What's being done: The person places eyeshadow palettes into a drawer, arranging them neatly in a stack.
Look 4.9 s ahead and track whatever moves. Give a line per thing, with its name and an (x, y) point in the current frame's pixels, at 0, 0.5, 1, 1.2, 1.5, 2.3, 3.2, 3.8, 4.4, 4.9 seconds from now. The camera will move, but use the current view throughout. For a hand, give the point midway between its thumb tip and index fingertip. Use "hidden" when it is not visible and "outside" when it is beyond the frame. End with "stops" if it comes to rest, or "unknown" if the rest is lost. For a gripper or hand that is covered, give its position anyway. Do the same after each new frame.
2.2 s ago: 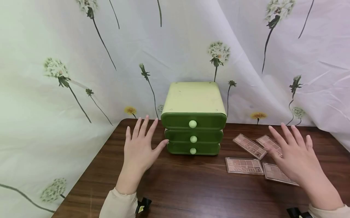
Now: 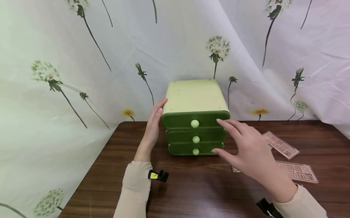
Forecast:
green top drawer with round knob: (195, 120) (195, 120) (195, 120) (195, 119) (195, 119) (195, 124) (196, 133) (197, 139) stops
right hand: (208, 135) (192, 128) (187, 126) (186, 125) (187, 125) (187, 131) (188, 142) (189, 151) (189, 154) (215, 161)

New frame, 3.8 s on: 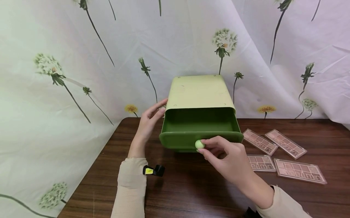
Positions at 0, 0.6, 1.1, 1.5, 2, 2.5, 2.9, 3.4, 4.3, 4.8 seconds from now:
pink eyeshadow palette: (259, 163) (259, 163) (259, 163) (259, 163) (259, 163) (259, 163) (259, 163) (252, 166) (256, 161) (264, 157)
right hand: (193, 148) (193, 151) (221, 159) (239, 158) (246, 159) (249, 159) (248, 162) (245, 165) (249, 158) (256, 154)

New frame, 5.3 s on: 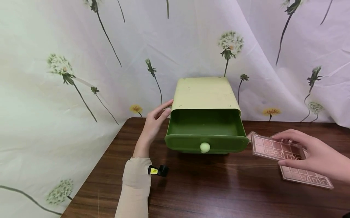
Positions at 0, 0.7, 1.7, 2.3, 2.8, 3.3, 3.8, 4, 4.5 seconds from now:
pink eyeshadow palette: (278, 150) (276, 139) (239, 120) (210, 120) (197, 121) (192, 128) (193, 130) stops
right hand: (267, 152) (267, 142) (231, 122) (202, 123) (190, 125) (188, 129) (189, 131) stops

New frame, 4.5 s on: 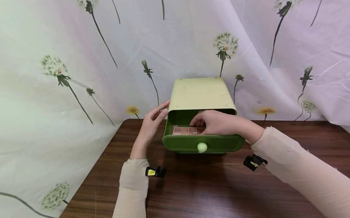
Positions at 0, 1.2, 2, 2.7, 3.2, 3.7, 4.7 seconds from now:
right hand: (186, 132) (207, 126) (251, 139) (275, 151) (286, 158) (292, 166) (287, 171)

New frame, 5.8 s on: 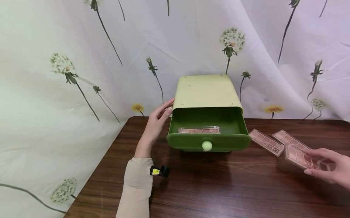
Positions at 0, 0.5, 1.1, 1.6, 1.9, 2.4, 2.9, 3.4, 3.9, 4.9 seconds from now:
pink eyeshadow palette: (310, 160) (302, 155) (292, 146) (279, 137) (272, 131) (255, 121) (231, 111) (212, 115) (206, 122) (203, 127)
right hand: (295, 161) (292, 154) (285, 146) (269, 137) (261, 131) (245, 121) (221, 112) (203, 117) (197, 125) (194, 128)

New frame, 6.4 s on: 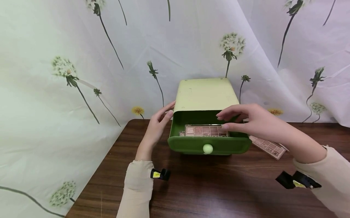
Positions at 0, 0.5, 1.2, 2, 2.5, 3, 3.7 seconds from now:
right hand: (212, 123) (239, 123) (255, 130) (260, 137) (256, 139) (258, 142) (257, 147)

